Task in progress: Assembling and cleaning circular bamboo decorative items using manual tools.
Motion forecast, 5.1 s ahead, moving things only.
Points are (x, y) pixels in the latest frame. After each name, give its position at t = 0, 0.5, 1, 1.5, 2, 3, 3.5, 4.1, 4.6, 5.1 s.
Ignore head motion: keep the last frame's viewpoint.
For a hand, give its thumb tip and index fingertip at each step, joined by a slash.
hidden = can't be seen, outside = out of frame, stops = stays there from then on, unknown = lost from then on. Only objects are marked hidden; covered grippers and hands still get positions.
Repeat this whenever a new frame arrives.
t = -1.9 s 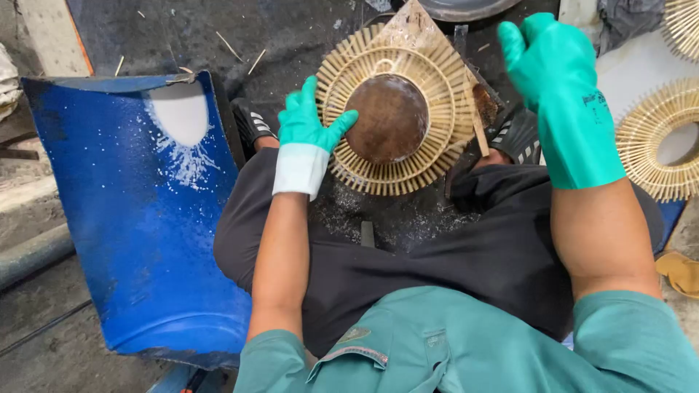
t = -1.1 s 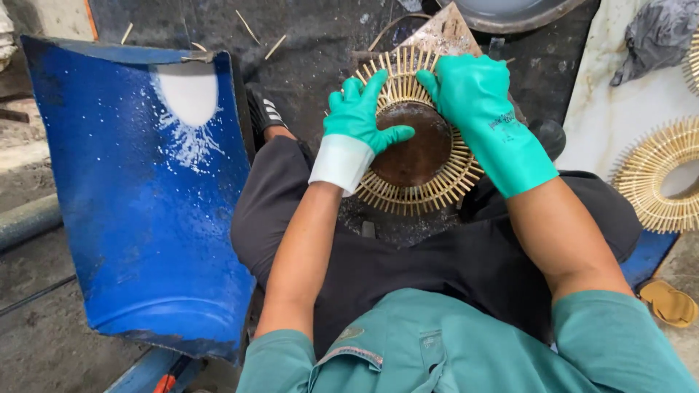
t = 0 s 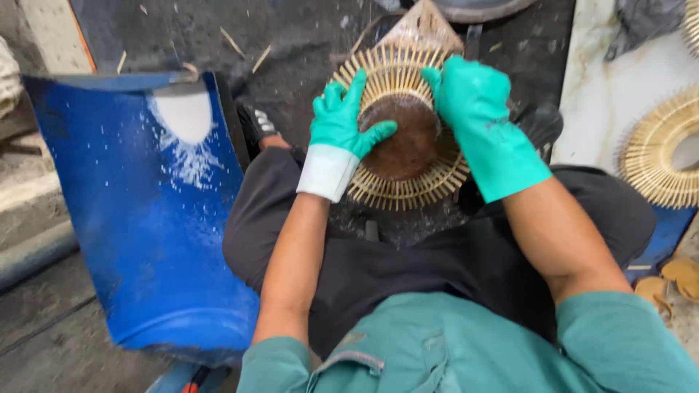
spoked bamboo ring with brown wooden centre disc: (399, 131) (394, 141) (398, 129) (396, 131) (401, 125) (390, 109) (390, 100) (384, 98) (367, 102) (369, 97)
flat bamboo stick: (485, 121) (485, 121) (485, 121) (485, 121) (485, 121) (485, 121) (485, 121) (485, 121) (469, 98) (475, 125)
long dark metal knife: (469, 61) (469, 61) (469, 61) (469, 61) (469, 61) (469, 61) (469, 61) (469, 61) (469, 61) (495, 148)
left hand: (393, 132)/(359, 73) (394, 135)/(356, 77) (403, 125)/(372, 68) (393, 135)/(359, 72) (376, 121)/(338, 70) (342, 100)/(315, 76) (325, 94)/(300, 70) (328, 101)/(295, 78) (384, 126)/(342, 72) (379, 125)/(357, 68)
right hand: (425, 75)/(453, 81) (433, 80)/(459, 84) (427, 68)/(454, 64) (426, 77)/(451, 80) (498, 17)/(515, 35) (508, 8)/(517, 22) unknown

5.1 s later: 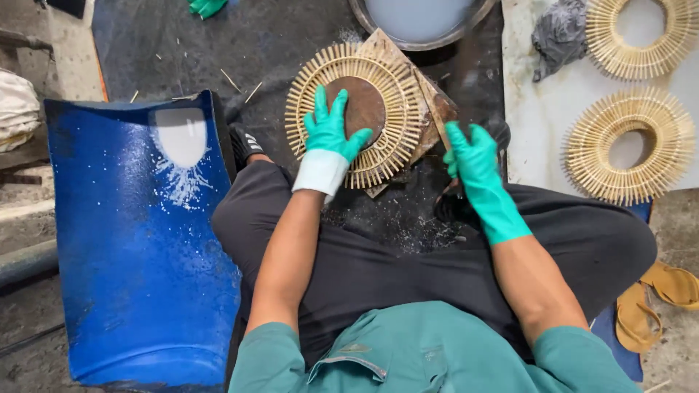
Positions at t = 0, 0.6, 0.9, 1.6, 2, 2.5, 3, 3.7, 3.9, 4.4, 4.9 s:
spoked bamboo ring with brown wooden centre disc: (356, 114) (361, 113) (360, 112) (349, 113) (352, 115) (353, 120) (352, 120) (354, 122) (351, 128) (354, 126) (351, 122)
flat bamboo stick: (439, 123) (440, 116) (465, 91) (374, 122) (422, 129) (444, 110) (439, 118) (443, 115) (440, 118) (435, 114) (438, 102)
long dark metal knife: (461, 147) (465, 125) (505, 85) (591, 81) (444, 93) (467, 92) (458, 97) (451, 98) (459, 97) (451, 94) (459, 84)
left hand: (366, 139)/(346, 94) (376, 143)/(354, 92) (373, 125)/(352, 81) (338, 137)/(323, 144) (378, 146)/(354, 119) (370, 147)/(337, 100) (366, 151)/(346, 98) (369, 159)/(353, 102) (362, 164)/(355, 109) (371, 153)/(344, 102) (370, 150)/(338, 99)
right hand: (452, 129)/(448, 135) (449, 136)/(453, 140) (481, 112)/(481, 116) (523, 88)/(517, 69) (435, 119)/(448, 123) (449, 105)/(463, 109) (445, 114)/(459, 117) (440, 115)/(454, 113) (443, 112)/(457, 112) (439, 109)/(452, 111) (443, 100)/(458, 99)

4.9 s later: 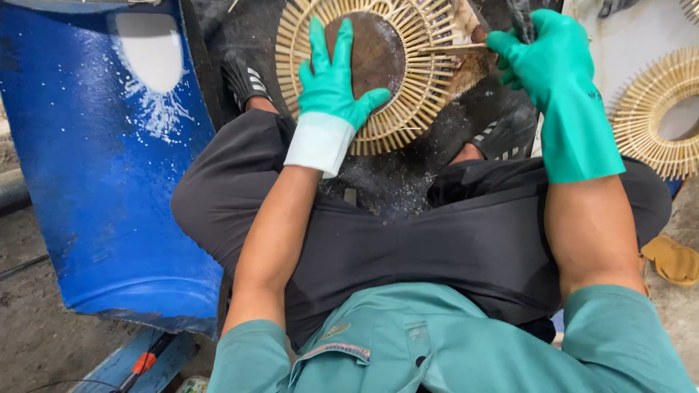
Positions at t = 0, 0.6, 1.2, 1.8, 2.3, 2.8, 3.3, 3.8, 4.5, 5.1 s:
spoked bamboo ring with brown wooden centre disc: (363, 61) (362, 65) (367, 64) (368, 64) (370, 67) (366, 66) (371, 63) (369, 67) (374, 71) (367, 66)
flat bamboo stick: (486, 46) (520, 55) (453, 137) (438, 136) (443, 147) (442, 146) (456, 142) (514, 74) (470, 162) (455, 194)
long dark metal knife: (520, 20) (592, 35) (554, 156) (534, 169) (547, 177) (541, 173) (555, 179) (560, 64) (502, 153) (473, 181)
left hand: (382, 101)/(348, 27) (379, 99)/(358, 27) (382, 102)/(375, 29) (376, 102)/(377, 30) (365, 105)/(385, 47) (372, 107)/(383, 46) (380, 107)/(379, 43) (385, 112)/(382, 40) (379, 120)/(390, 50) (383, 109)/(382, 39)
right hand: (488, 42)/(507, 41) (529, 50)/(517, 49) (471, 126)/(466, 121) (458, 131)/(450, 125) (455, 138)/(449, 128) (457, 132)/(451, 125) (464, 129)/(461, 122) (514, 65)/(530, 74) (499, 134)/(495, 106) (468, 165)/(458, 146)

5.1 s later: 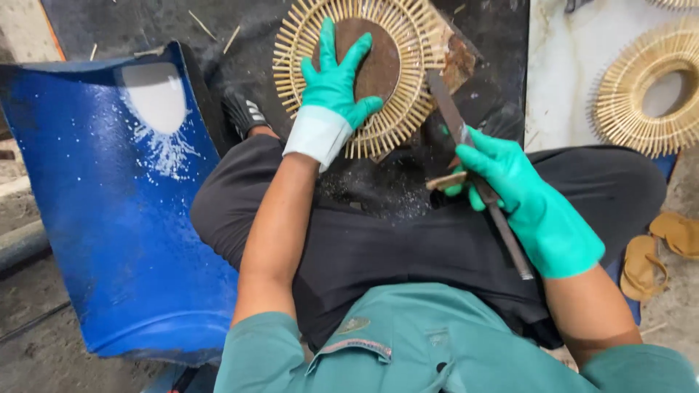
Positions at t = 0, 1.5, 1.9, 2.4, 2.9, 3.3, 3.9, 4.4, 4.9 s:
spoked bamboo ring with brown wooden centre disc: (358, 68) (365, 67) (368, 71) (371, 77) (366, 65) (371, 79) (368, 83) (368, 89) (364, 73)
flat bamboo stick: (455, 179) (453, 182) (500, 58) (478, 65) (450, 175) (453, 177) (500, 49) (486, 63) (482, 46)
long dark metal knife: (472, 164) (470, 168) (545, 44) (510, 63) (474, 158) (476, 156) (535, 39) (496, 47) (486, 32)
left hand: (378, 108)/(370, 40) (387, 106)/(356, 38) (382, 114)/(344, 51) (384, 122)/(351, 53) (387, 109)/(343, 47) (378, 126)/(357, 54) (386, 120)/(346, 55) (373, 134)/(357, 65) (385, 114)/(353, 44)
right hand: (465, 148)/(454, 133) (466, 148)/(458, 140) (502, 63)/outside (489, 59)/(534, 0) (463, 159)/(461, 134) (467, 150)/(466, 130) (502, 52)/(525, 32) (472, 70)/(493, 60) (465, 55)/(488, 42)

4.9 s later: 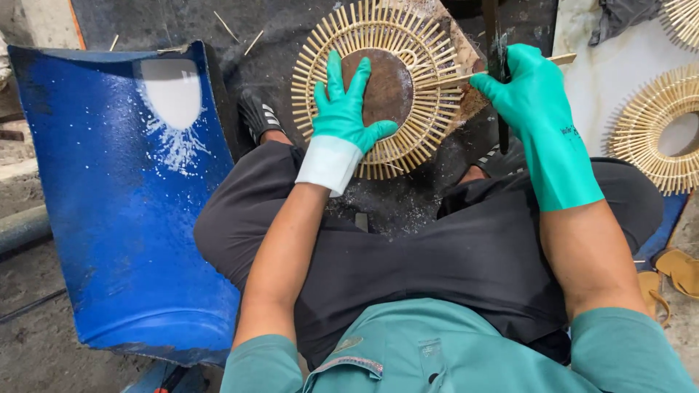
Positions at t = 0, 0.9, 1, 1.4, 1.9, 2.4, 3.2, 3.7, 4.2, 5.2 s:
flat bamboo stick: (491, 73) (506, 71) (516, 94) (463, 133) (453, 145) (450, 163) (516, 89) (504, 94) (465, 123) (502, 87)
long dark metal knife: (497, 60) (534, 66) (602, 85) (558, 156) (555, 173) (545, 195) (559, 75) (535, 80) (558, 135) (534, 71)
left hand: (393, 131)/(366, 61) (387, 130)/(369, 61) (392, 126)/(367, 56) (386, 128)/(379, 55) (383, 131)/(386, 62) (376, 126)/(393, 73) (391, 130)/(390, 82) (387, 129)/(389, 85) (386, 133)/(384, 82) (377, 141)/(377, 83)
right hand: (475, 81)/(498, 70) (493, 82)/(514, 73) (505, 91)/(515, 77) (479, 133)/(475, 125) (474, 141)/(469, 132) (461, 152)/(456, 145) (509, 84)/(518, 83) (494, 87)/(504, 90) (480, 115)/(483, 107) (493, 79)/(508, 85)

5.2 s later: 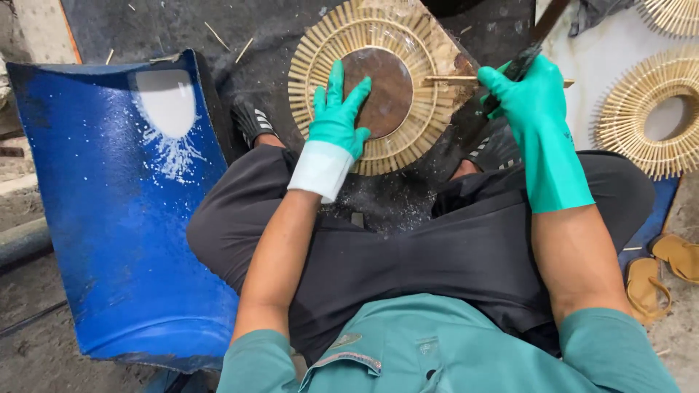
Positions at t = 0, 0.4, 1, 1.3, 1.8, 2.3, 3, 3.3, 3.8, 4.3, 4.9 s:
flat bamboo stick: (491, 81) (488, 71) (490, 67) (472, 112) (451, 203) (433, 208) (447, 189) (436, 222) (438, 211) (440, 210) (482, 83)
long dark metal knife: (522, 63) (505, 57) (495, 59) (508, 115) (472, 188) (455, 186) (470, 177) (455, 205) (460, 197) (459, 193) (505, 68)
left hand: (371, 139)/(368, 81) (386, 135)/(364, 73) (386, 134)/(363, 69) (386, 135)/(365, 70) (387, 135)/(363, 68) (382, 145)/(371, 80) (388, 140)/(362, 78) (393, 130)/(352, 74) (386, 139)/(367, 77) (383, 144)/(375, 80) (387, 143)/(363, 74)
right hand: (482, 73)/(497, 79) (475, 65)/(500, 67) (471, 65)/(495, 60) (483, 94)/(500, 62) (465, 171)/(460, 151) (448, 175)/(444, 149) (458, 164)/(460, 134) (451, 191)/(450, 167) (451, 187)/(450, 166) (452, 180)/(451, 160) (477, 87)/(539, 30)

